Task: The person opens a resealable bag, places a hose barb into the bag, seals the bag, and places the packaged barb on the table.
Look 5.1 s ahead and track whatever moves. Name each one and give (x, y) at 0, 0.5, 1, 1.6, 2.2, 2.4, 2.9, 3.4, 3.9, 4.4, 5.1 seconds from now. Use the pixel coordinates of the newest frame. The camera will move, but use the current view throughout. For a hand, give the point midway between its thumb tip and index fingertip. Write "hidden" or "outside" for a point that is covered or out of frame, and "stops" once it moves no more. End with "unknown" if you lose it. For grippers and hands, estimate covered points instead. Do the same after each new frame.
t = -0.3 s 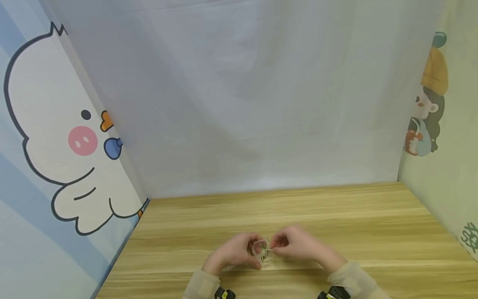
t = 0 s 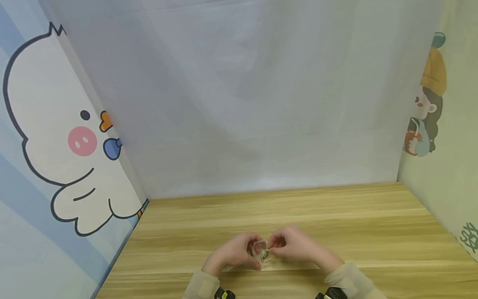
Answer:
right hand: (265, 245) (264, 245) (264, 244) (270, 240) (279, 233) (284, 233) (291, 232) (296, 229) (302, 231) (302, 234) (305, 235)

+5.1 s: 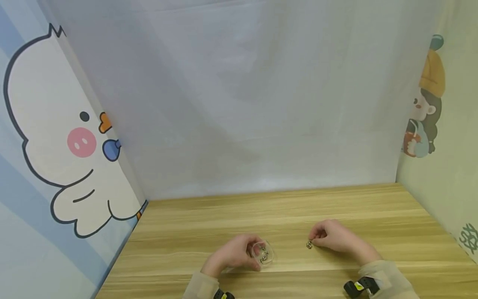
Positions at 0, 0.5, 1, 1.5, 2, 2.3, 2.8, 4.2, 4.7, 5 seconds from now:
small metal screw: (310, 241) (312, 242) (312, 242) (308, 240) (294, 244) (288, 246) (274, 249) hidden hidden hidden
right hand: (305, 237) (306, 237) (306, 236) (303, 235) (291, 240) (284, 242) (272, 245) (271, 242) (279, 236) (285, 230)

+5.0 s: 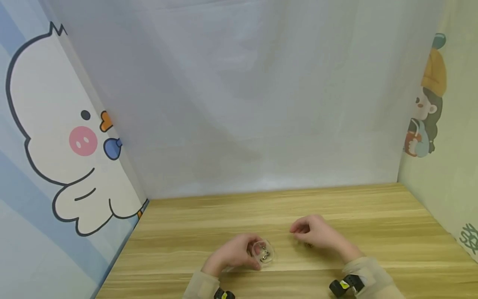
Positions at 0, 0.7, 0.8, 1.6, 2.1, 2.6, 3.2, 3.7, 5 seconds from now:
right hand: (286, 229) (298, 234) (299, 235) (301, 236) stops

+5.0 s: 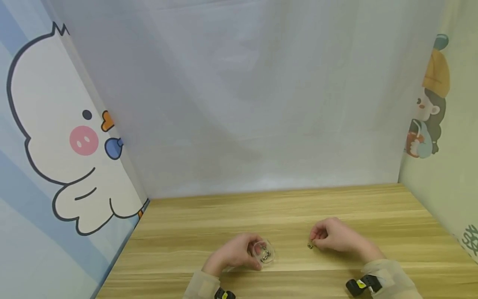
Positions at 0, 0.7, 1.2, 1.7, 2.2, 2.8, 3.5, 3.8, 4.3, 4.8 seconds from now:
small metal screw: (312, 243) (300, 244) (284, 245) (273, 249) (267, 250) hidden hidden hidden hidden hidden
right hand: (304, 237) (294, 239) (281, 241) (270, 243) (265, 245) (267, 243) (280, 239) (290, 234) (300, 237) (305, 242)

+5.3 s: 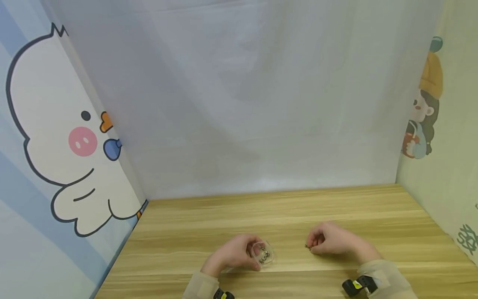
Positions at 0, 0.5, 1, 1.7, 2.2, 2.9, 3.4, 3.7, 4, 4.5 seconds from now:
small metal screw: (309, 248) (309, 248) (309, 249) (309, 247) (304, 244) (278, 250) (269, 249) (264, 249) stops
right hand: (303, 244) (303, 244) (303, 244) (304, 242) (298, 240) (276, 246) (266, 245) (262, 245) stops

